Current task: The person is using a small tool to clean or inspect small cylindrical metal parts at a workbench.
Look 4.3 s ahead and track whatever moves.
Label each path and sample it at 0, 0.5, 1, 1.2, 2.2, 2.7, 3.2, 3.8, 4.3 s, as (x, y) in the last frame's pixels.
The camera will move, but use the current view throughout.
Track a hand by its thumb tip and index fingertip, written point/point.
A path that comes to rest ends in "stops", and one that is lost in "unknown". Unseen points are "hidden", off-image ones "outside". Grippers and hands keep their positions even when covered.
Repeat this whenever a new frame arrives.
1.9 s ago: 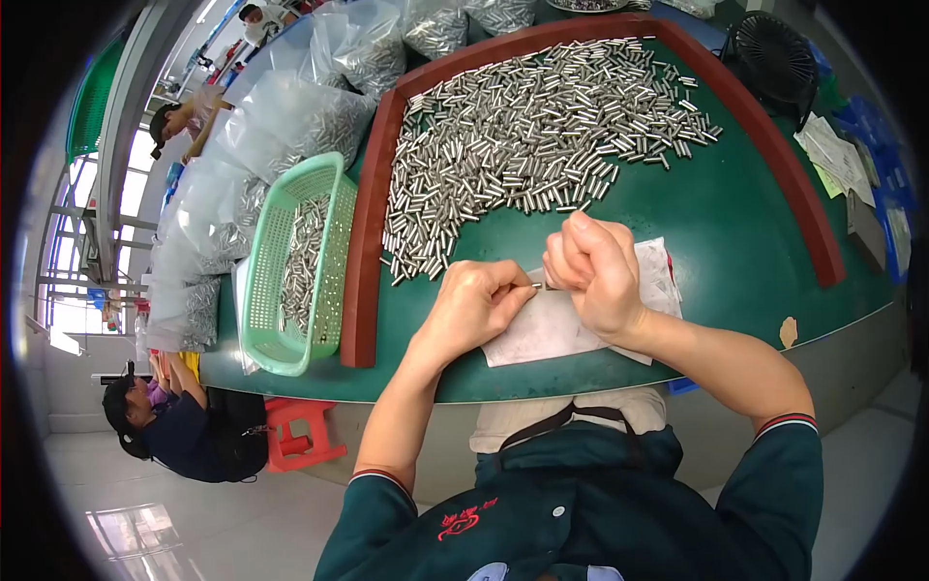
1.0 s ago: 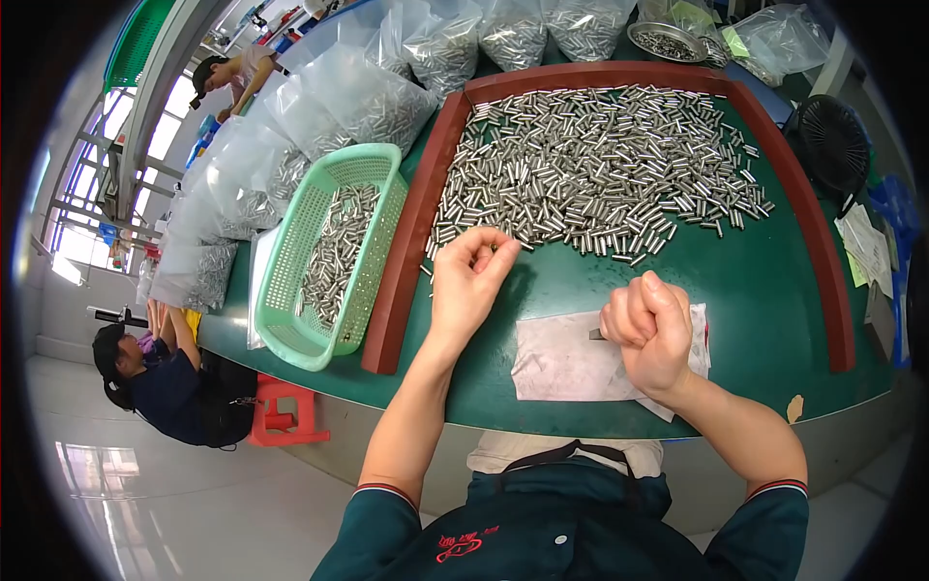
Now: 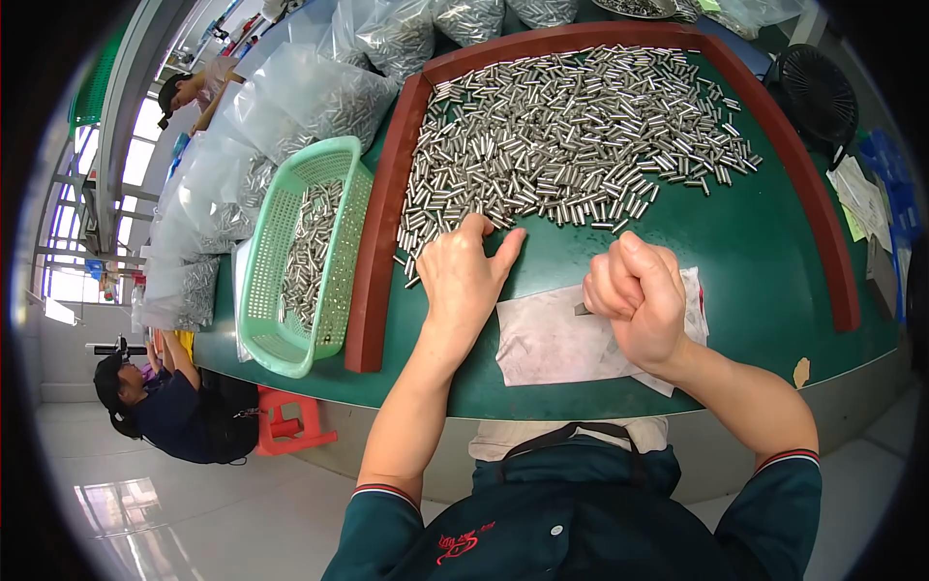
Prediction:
small metal scraping tool: (582, 309) (584, 309) (586, 307) (583, 309) (586, 306) (588, 305) (605, 309) (593, 313) (593, 310)
small metal cylinder: hidden hidden (535, 255) (546, 265) (571, 309) (571, 311) (567, 308) (517, 255) (506, 249)
left hand: (507, 234)/(481, 241) (505, 236)/(487, 241) (519, 263)/(513, 257) (535, 274)/(529, 269) (552, 315)/(547, 314) (555, 317)/(549, 318) (554, 311)/(550, 310) (501, 249)/(520, 243) (483, 237)/(511, 242)

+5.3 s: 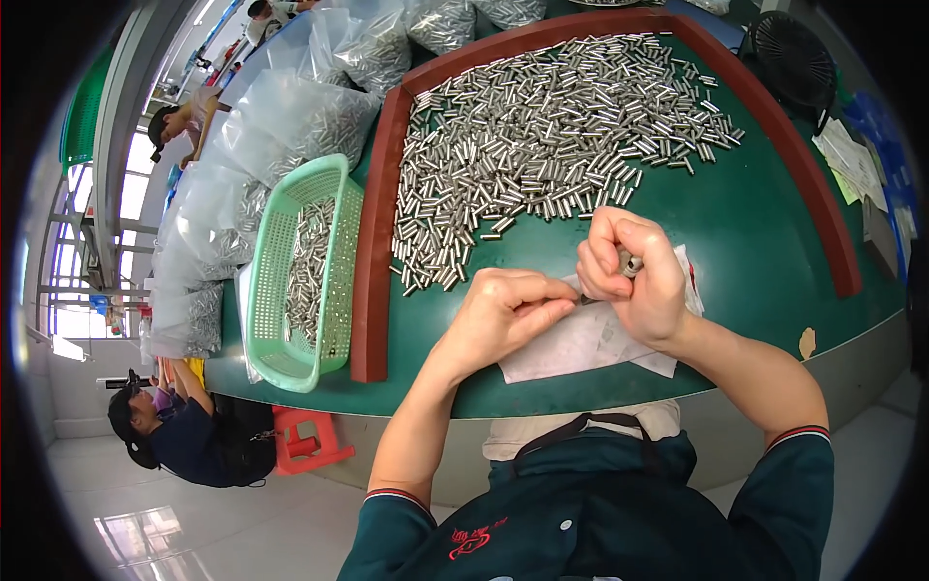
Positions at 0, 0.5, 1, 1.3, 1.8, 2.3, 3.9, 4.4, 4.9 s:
small metal cylinder: (578, 301) (569, 298) (568, 300) (568, 300) (569, 298) (568, 300) (506, 248) (487, 246) hidden
left hand: (557, 304)/(564, 292) (552, 307)/(544, 302) (553, 306)/(546, 304) (553, 307)/(545, 302) (555, 306)/(546, 303) (554, 307)/(545, 304) (491, 243)/(507, 235) (470, 229)/(497, 233) (484, 248)/(473, 239)
right hand: (613, 226)/(614, 264) (634, 210)/(639, 274) (631, 210)/(638, 275) (631, 217)/(639, 279) (634, 211)/(641, 276) (631, 216)/(639, 278) (624, 213)/(635, 269) unknown

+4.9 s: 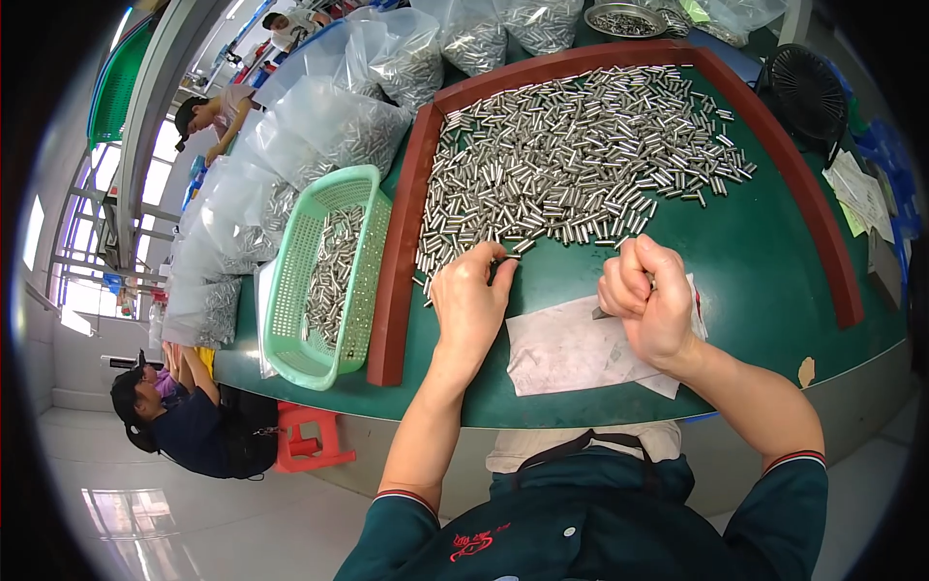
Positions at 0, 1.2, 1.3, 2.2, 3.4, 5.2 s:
small metal cylinder: (511, 257) (579, 312) (577, 313) (578, 312) hidden hidden
left hand: (504, 266)/(494, 257) (561, 320)/(559, 315) (560, 319)/(558, 315) (565, 318)/(559, 316) (479, 240)/(497, 269) (567, 325)/(563, 323)
right hand: (639, 237)/(644, 294) (642, 243)/(645, 299) (642, 243)/(644, 299) (620, 258)/(629, 306) unknown

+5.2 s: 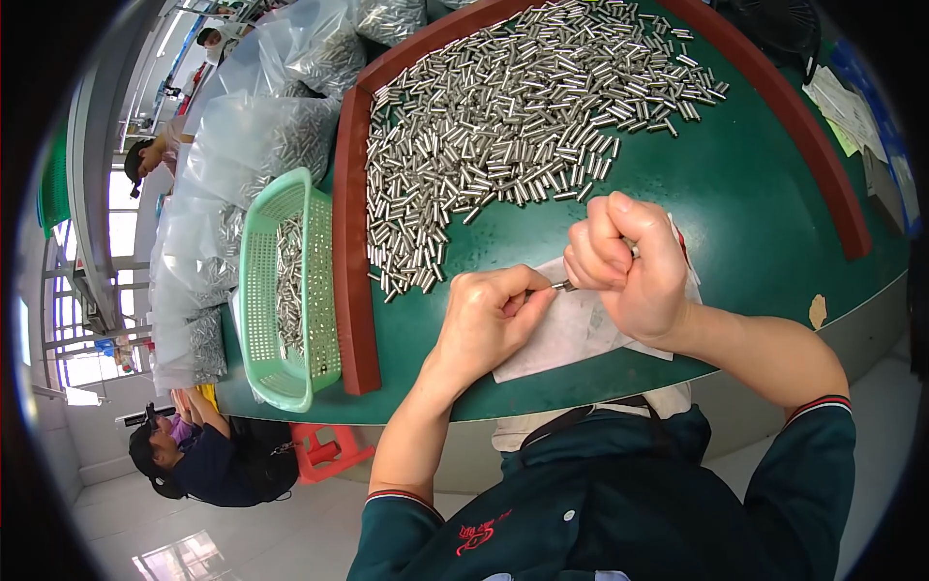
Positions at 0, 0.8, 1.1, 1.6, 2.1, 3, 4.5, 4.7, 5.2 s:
small metal cylinder: (557, 286) (556, 287) (553, 283) (499, 262) hidden hidden hidden hidden hidden
left hand: (539, 295)/(535, 293) (543, 296)/(535, 295) (541, 292)/(535, 289) (483, 261)/(496, 254) (434, 228)/(463, 256) (543, 297)/(540, 290) stops
right hand: (613, 192)/(627, 260) (593, 221)/(612, 277) (610, 189)/(627, 253) (601, 196)/(621, 256) (603, 190)/(623, 251) (609, 178)/(627, 248) (601, 196)/(618, 258) (599, 192)/(620, 256) (609, 188)/(628, 253)

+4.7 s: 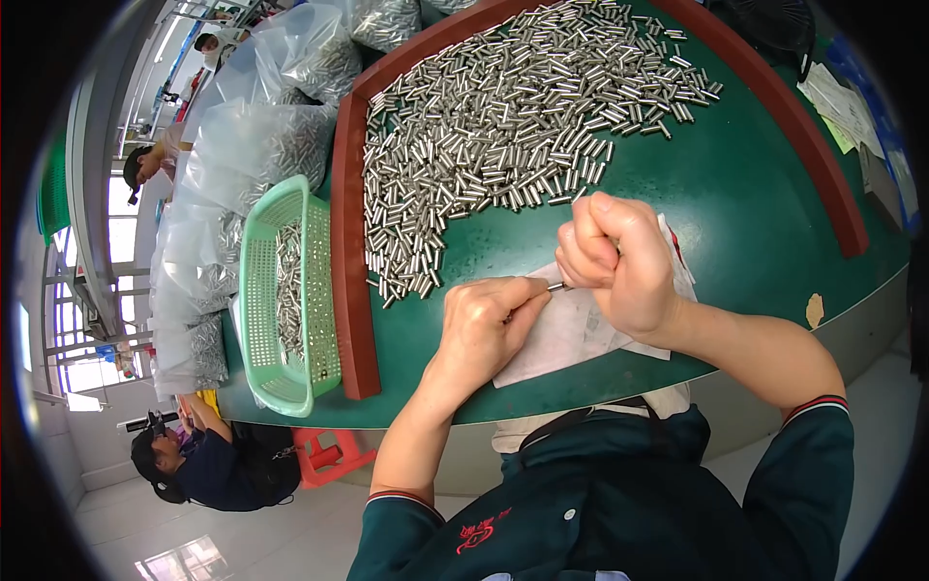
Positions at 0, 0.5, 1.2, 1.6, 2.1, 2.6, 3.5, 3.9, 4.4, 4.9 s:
small metal cylinder: (555, 288) (557, 285) (489, 251) (479, 257) hidden hidden hidden hidden hidden hidden
small metal cylinder: hidden hidden hidden hidden hidden hidden (551, 284) (550, 285) (551, 287) (523, 271)
left hand: (538, 300)/(536, 293) (538, 298)/(536, 290) (476, 257)/(484, 243) (460, 243)/(484, 241) (461, 226)/(457, 217) (520, 268)/(519, 258) (540, 294)/(533, 285) stops

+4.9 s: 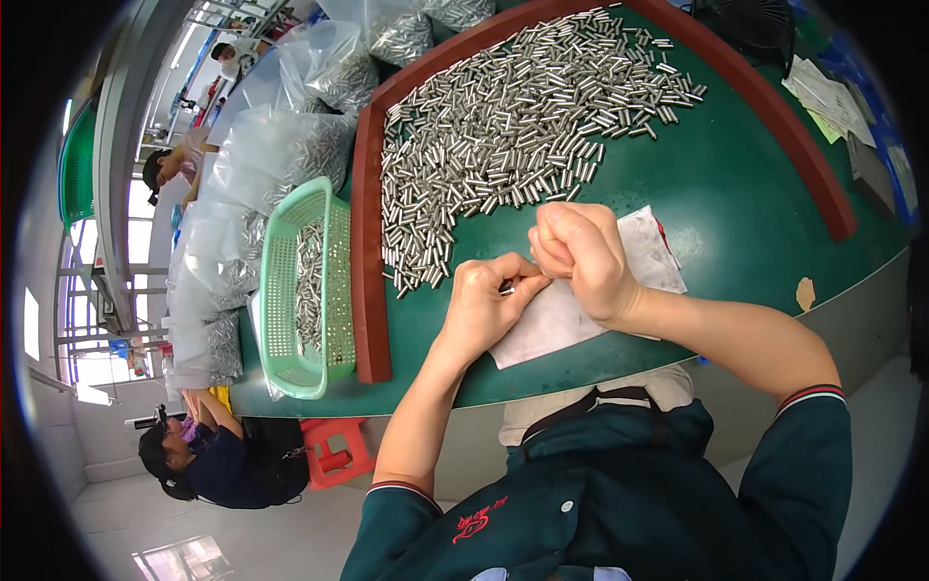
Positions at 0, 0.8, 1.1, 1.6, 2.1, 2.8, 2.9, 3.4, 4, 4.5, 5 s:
small metal scraping tool: (544, 272) (559, 265) stops
small metal cylinder: (521, 263) (474, 238) (477, 238) hidden hidden hidden hidden hidden hidden hidden hidden
small metal cylinder: hidden hidden hidden hidden (515, 240) (550, 273) (551, 273) (551, 273) (548, 270) (485, 250) (480, 254)
left hand: (538, 281)/(531, 277) (457, 236)/(473, 240) (462, 239)/(482, 228) (460, 221)/(462, 218) (508, 248)/(501, 244) (542, 282)/(532, 277) unknown
right hand: (554, 205)/(576, 255) (571, 187)/(596, 238) (570, 185)/(597, 236) (571, 186)/(599, 235) (571, 180)/(599, 235) (580, 182)/(602, 240) (581, 182)/(603, 240) (571, 193)/(598, 245) (577, 173)/(602, 230) stops

